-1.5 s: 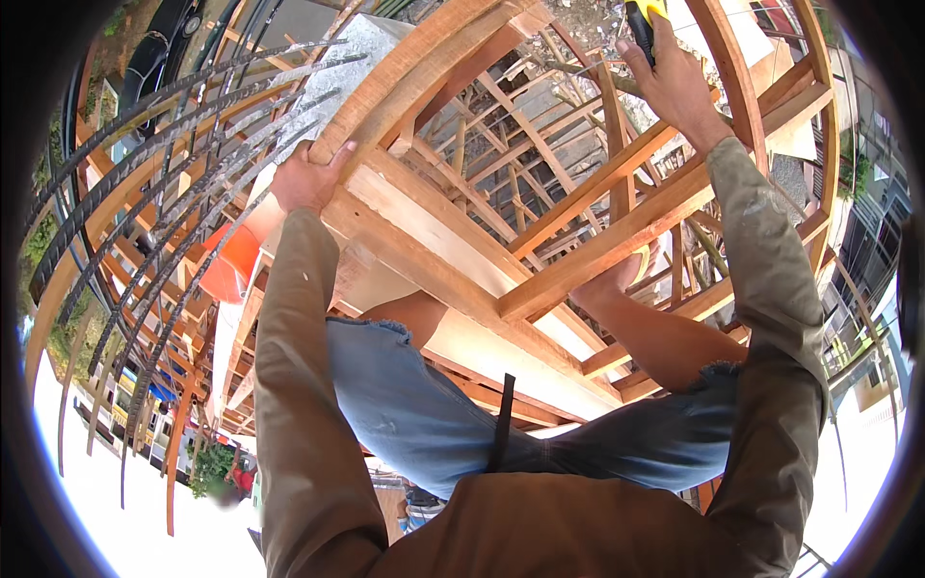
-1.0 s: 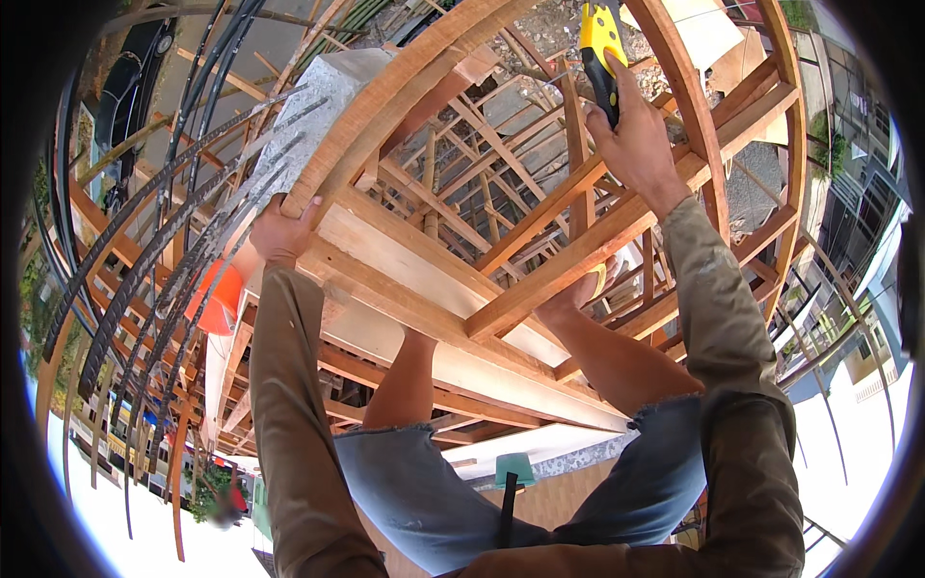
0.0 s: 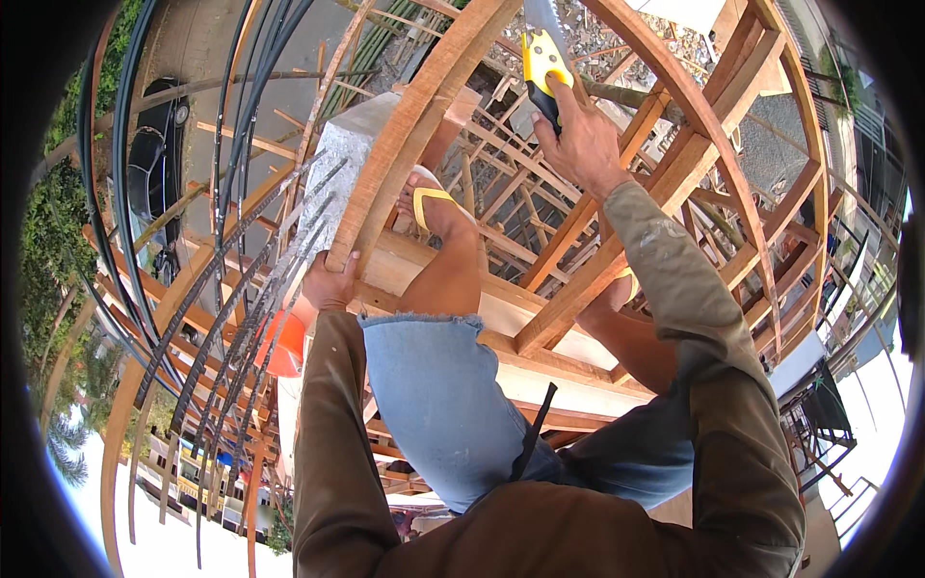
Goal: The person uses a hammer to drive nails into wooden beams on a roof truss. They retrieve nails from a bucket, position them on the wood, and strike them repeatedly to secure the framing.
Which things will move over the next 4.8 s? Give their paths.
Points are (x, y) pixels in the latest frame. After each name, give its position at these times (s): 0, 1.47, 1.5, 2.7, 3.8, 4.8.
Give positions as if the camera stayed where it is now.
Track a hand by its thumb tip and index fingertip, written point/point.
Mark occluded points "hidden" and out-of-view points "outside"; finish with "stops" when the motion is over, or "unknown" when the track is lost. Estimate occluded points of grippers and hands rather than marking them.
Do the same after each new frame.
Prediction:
hand saw with yellow and black handle: (543, 43) (527, 99) (542, 108) outside outside outside
left hand: (356, 254)/(329, 253) (355, 251)/(327, 253) (354, 252)/(327, 253) (365, 240)/(334, 245) (373, 239)/(343, 242) (368, 251)/(338, 246)
right hand: (538, 120)/(551, 80) (530, 163)/(552, 134) (534, 202)/(556, 167) (510, 15)/(538, 9) (519, 16)/(543, 8) (513, 11)/(538, 0)

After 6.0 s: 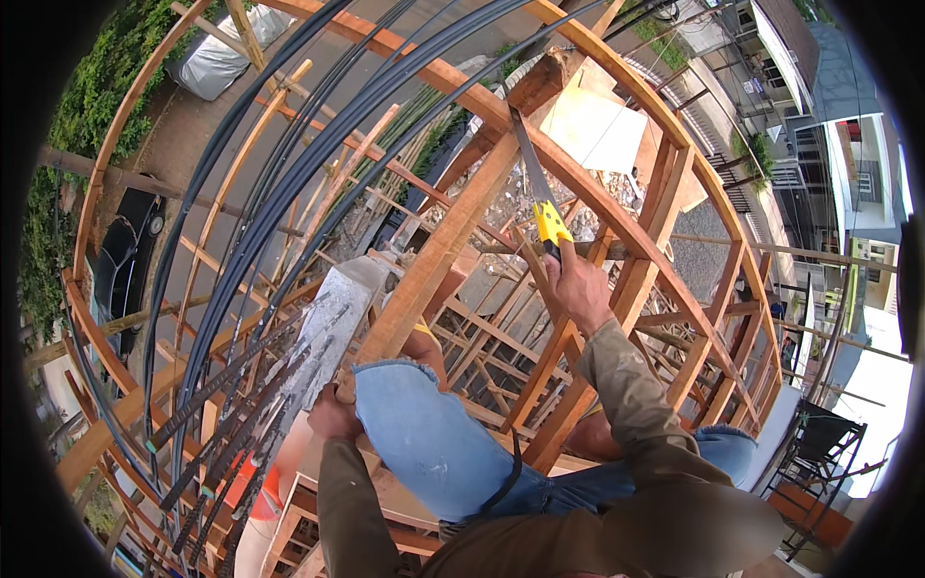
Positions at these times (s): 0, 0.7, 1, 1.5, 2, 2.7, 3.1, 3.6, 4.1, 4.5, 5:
hand saw with yellow and black handle: (542, 195) (530, 126) (538, 115) (530, 102) (530, 116) (545, 151) (549, 172) (536, 115) (528, 102) (519, 105) (533, 126)
right hand: (545, 255)/(560, 234) (531, 165)/(549, 163) (546, 150)/(563, 147) (534, 137)/(552, 137) (531, 162)/(549, 160) (550, 199)/(567, 190) (541, 200)/(558, 191) (542, 153)/(559, 151) (528, 129)/(547, 132) (523, 145)/(539, 139) (532, 170)/(548, 171)

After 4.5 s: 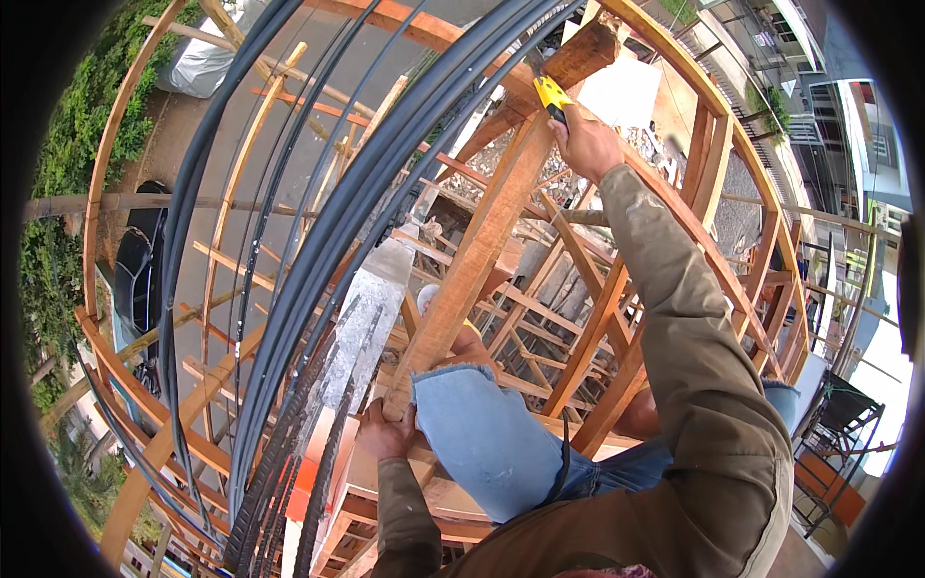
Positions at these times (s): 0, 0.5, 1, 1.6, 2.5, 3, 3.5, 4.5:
hand saw with yellow and black handle: (543, 79) (563, 103) (557, 90) (590, 219) (590, 198) (585, 149) (575, 99) (571, 101)
right hand: (553, 124)/(568, 115) (566, 154)/(583, 152) (573, 164)/(590, 157) (592, 284)/(607, 260) (593, 261)/(608, 235) (592, 211)/(606, 197) (582, 140)/(598, 135) (573, 142)/(591, 133)

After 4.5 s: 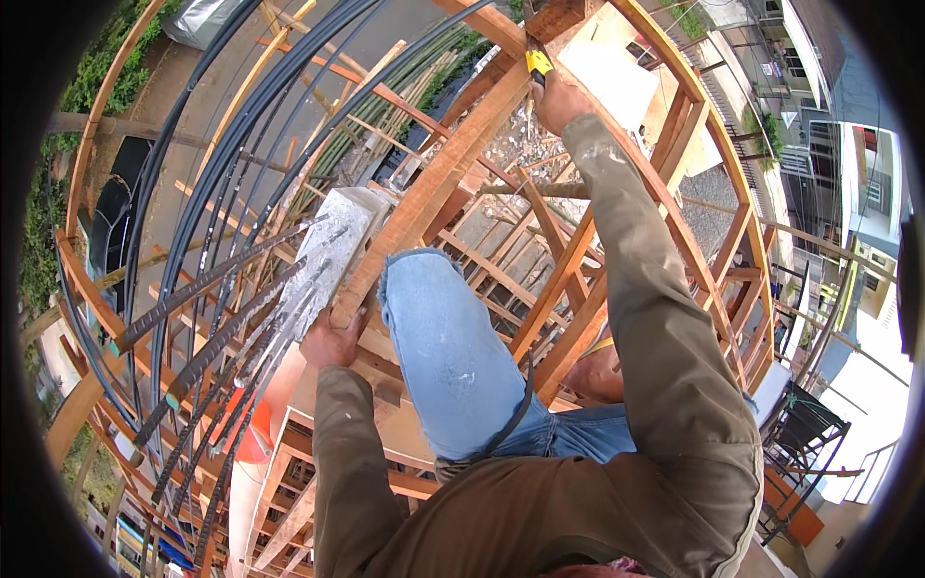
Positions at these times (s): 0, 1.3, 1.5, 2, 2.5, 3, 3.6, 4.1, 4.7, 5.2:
hand saw with yellow and black handle: (535, 52) (534, 49) (545, 145) (545, 126) (544, 74) (548, 54) (537, 81) (543, 108) (566, 63) (639, 177)
left hand: (365, 321)/(332, 316) (361, 313)/(327, 310) (358, 328)/(325, 328) (359, 325)/(324, 323) (362, 315)/(325, 313) (365, 314)/(332, 314) (359, 315)/(325, 317) (351, 315)/(317, 315) (359, 307)/(325, 310) (353, 305)/(318, 314)
right hand: (533, 86)/(552, 82) (541, 75)/(560, 78) (556, 208)/(568, 195) (553, 186)/(567, 163) (554, 122)/(568, 112) (551, 85)/(565, 84) (539, 128)/(556, 125) (544, 166)/(560, 159) (557, 92)/(570, 95) (611, 210)/(613, 214)

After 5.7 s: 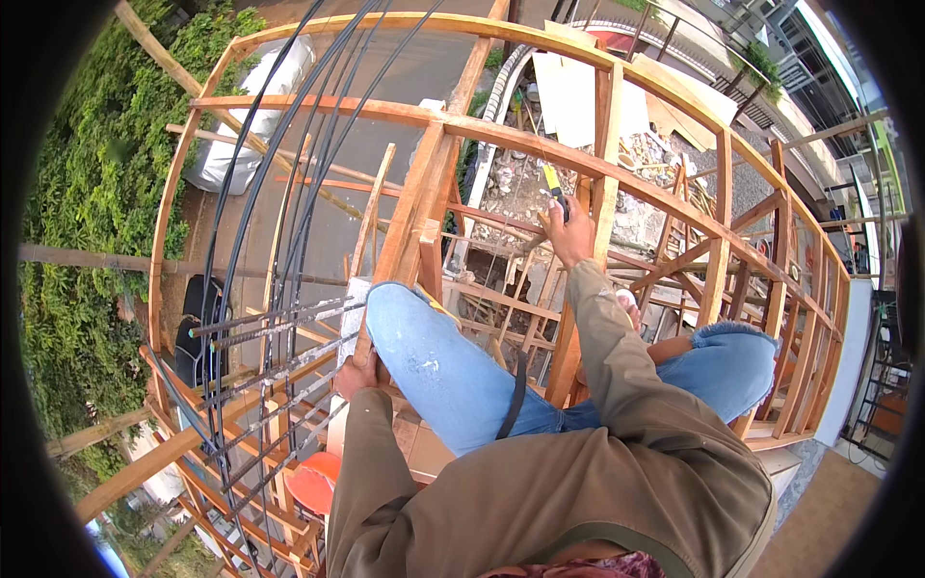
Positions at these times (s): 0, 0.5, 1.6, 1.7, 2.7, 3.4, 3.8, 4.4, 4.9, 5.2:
hand saw with yellow and black handle: (548, 166) (454, 76) (418, 537) (417, 538) (436, 457) stops
orange plastic bucket: (318, 483) (318, 483) (318, 483) (318, 483) (318, 483) (318, 483) (294, 505) (289, 575) (335, 518) (344, 442)
white-handled hammer: hidden (327, 479) (327, 479) (327, 479) (327, 479) (327, 479) (327, 479) (319, 575) (354, 448) (373, 416)
left hand: (379, 348)/(356, 359) (389, 343)/(361, 338) (426, 524)/(429, 518) (429, 522)/(432, 516) (345, 506)/(347, 507) (305, 505)/(305, 503) (281, 529)/(281, 527) outside (283, 554)/(264, 517) (354, 480)/(352, 440)
right hand: (553, 201)/(562, 196) (471, 191)/(468, 142) (483, 215)/(456, 213) (484, 211)/(459, 207) (556, 180)/(544, 171) (585, 178)/(582, 173) (587, 178)/(583, 174) (431, 290)/(422, 272) (346, 455)/(328, 450) (381, 446)/(376, 441)

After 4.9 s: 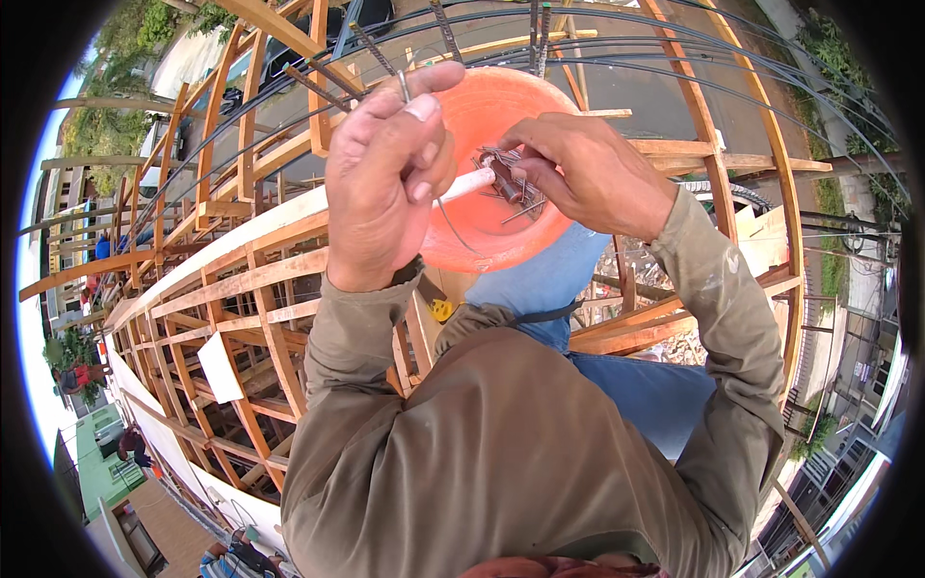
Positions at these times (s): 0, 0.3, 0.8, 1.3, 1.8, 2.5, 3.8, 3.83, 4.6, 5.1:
orange plastic bucket: (491, 171) (535, 160) (563, 158) (609, 167) (566, 184) (569, 186) (559, 185) (556, 183) (551, 176) (243, 192)
white-handled hammer: (470, 182) (463, 196) (627, 215) (714, 182) (678, 180) (674, 184) (653, 180) (648, 176) (712, 182) (735, 203)
left hand: (420, 106)/(455, 75) (652, 173)/(667, 163) (618, 105)/(637, 114) (668, 69)/(681, 100) (507, 72)/(501, 43) (564, 202)/(565, 203) (603, 201)/(599, 212) (603, 194)/(600, 202) (440, 213)/(431, 203) (242, 237)/(243, 239)
right hand: (530, 166)/(521, 146) (526, 203)/(517, 198) (638, 208)/(616, 180) (701, 189)/(710, 189) (674, 204)/(683, 192) (673, 209)/(683, 191) (661, 210)/(675, 194) (658, 208)/(672, 193) (677, 195)/(675, 178) (710, 203)/(706, 197)

